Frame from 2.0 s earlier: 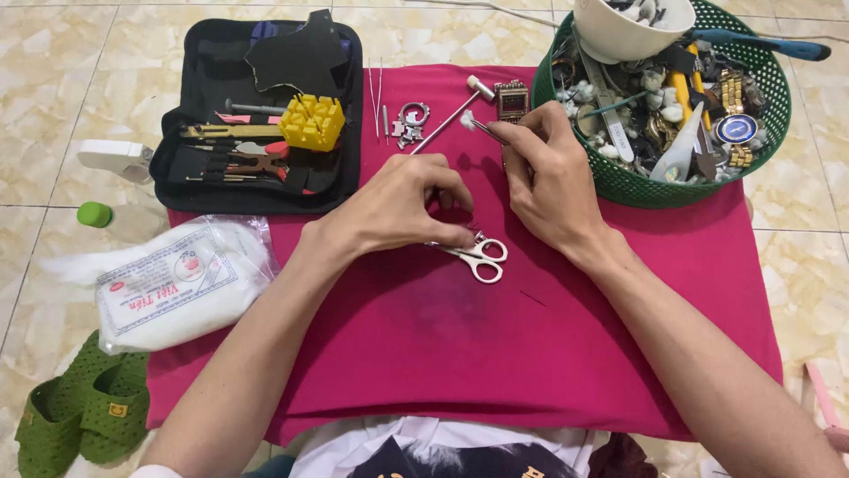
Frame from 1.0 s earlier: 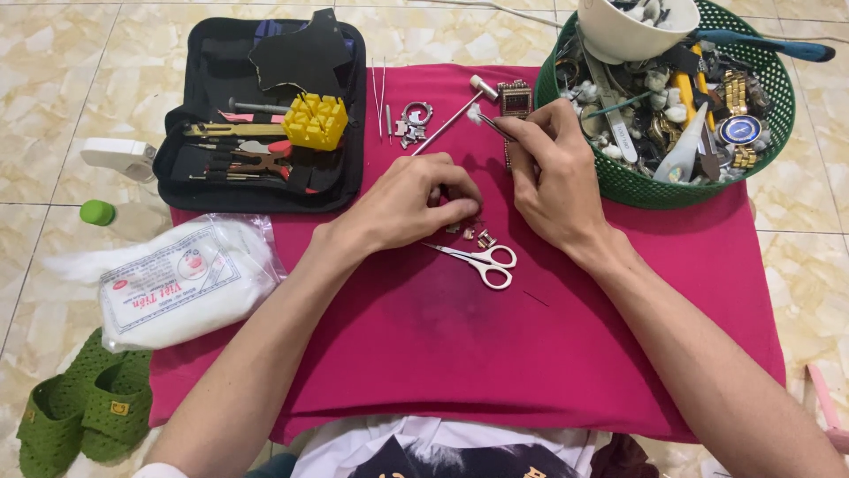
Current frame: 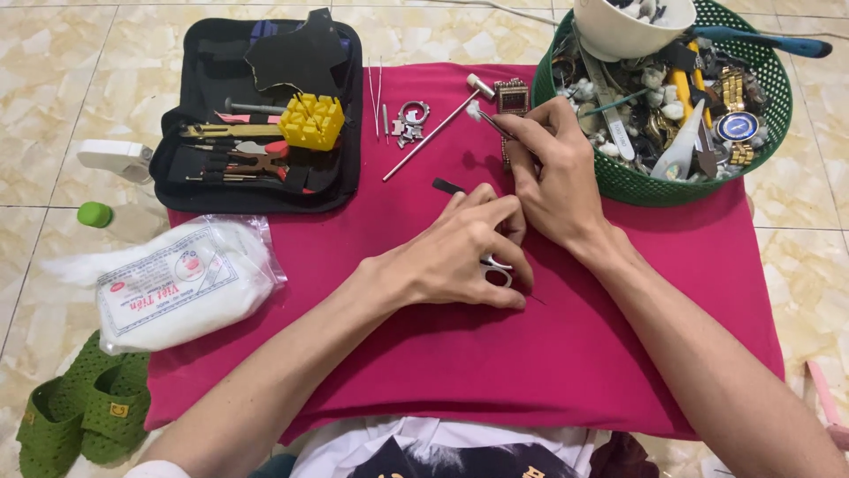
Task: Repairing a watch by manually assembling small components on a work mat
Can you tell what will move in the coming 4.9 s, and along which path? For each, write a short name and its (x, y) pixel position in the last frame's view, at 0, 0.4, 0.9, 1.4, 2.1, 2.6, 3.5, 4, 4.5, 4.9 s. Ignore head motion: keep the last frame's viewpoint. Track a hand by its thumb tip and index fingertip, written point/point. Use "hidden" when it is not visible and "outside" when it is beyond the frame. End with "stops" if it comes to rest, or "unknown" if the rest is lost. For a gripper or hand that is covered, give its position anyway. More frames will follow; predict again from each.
left hand: (524, 307)/(529, 288) (520, 303)/(518, 284) (520, 298)/(514, 283) (523, 291)/(521, 281) (524, 294)/(520, 284) (533, 297)/(526, 283) (534, 280)/(530, 270) (472, 177)/(472, 169) (467, 166)/(469, 156) (444, 241)/(447, 224)
right hand: (513, 137)/(495, 118) (512, 140)/(496, 116) (511, 139)/(494, 118) (522, 132)/(506, 111) (518, 134)/(507, 111) (516, 134)/(504, 111) (516, 133)/(503, 112) (525, 131)/(511, 107) (524, 135)/(506, 113) (520, 138)/(501, 115)

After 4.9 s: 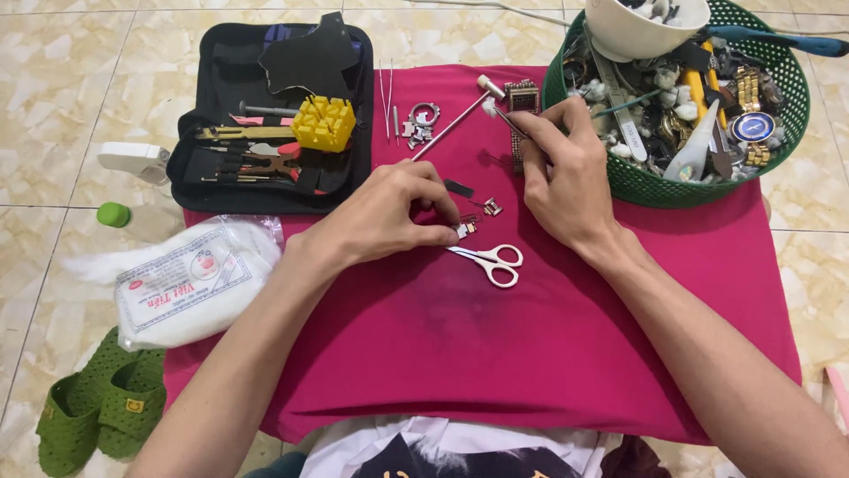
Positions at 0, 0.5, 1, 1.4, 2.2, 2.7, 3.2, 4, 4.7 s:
metal tweezers with cotton wad: (508, 122) (501, 125) (505, 122) (504, 127) (480, 147) (490, 133) (489, 131) (496, 129) (478, 143)
small silver watch clasp piece: (460, 231) (461, 223) (457, 175) (454, 139) (460, 149) (454, 138) (457, 139) (464, 141) (458, 146)
left hand: (454, 242)/(456, 225) (460, 236)/(460, 220) (464, 153)/(471, 141) (466, 152)/(461, 128) (466, 156)/(462, 132) (462, 152)/(458, 128) (463, 154)/(462, 127) (457, 148)/(464, 133) (466, 152)/(461, 128)
right hand: (530, 139)/(511, 116) (522, 141)/(503, 120) (527, 139)/(510, 118) (522, 142)/(502, 123) (503, 162)/(483, 151) (517, 147)/(495, 133) (516, 145)/(492, 129) (519, 142)/(499, 127) (501, 155)/(478, 142)

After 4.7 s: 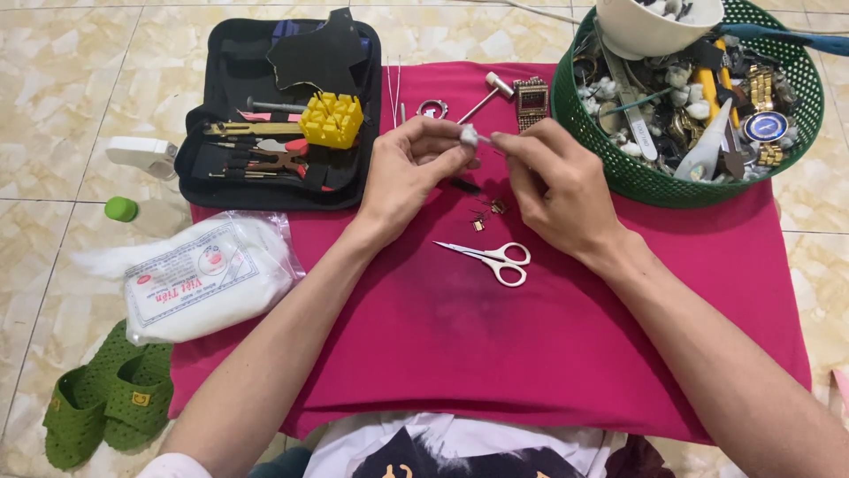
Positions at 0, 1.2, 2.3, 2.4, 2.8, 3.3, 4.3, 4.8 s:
metal tweezers with cotton wad: (490, 141) (535, 136) (602, 204) (602, 204) (602, 204) (602, 204) hidden hidden
small silver watch clasp piece: (468, 143) (461, 135) (473, 148) (476, 151) stops
small black sandpaper strip: (466, 186) (466, 186) (489, 144) (487, 146) (485, 150) (486, 154) hidden hidden
left hand: (477, 150)/(472, 126) (461, 142)/(461, 115) (471, 156)/(476, 132) stops
right hand: (512, 153)/(490, 139) (555, 171)/(544, 134) (495, 151)/(495, 143) (492, 153)/(493, 147) (491, 155)/(490, 150) (493, 156)/(489, 162) stops

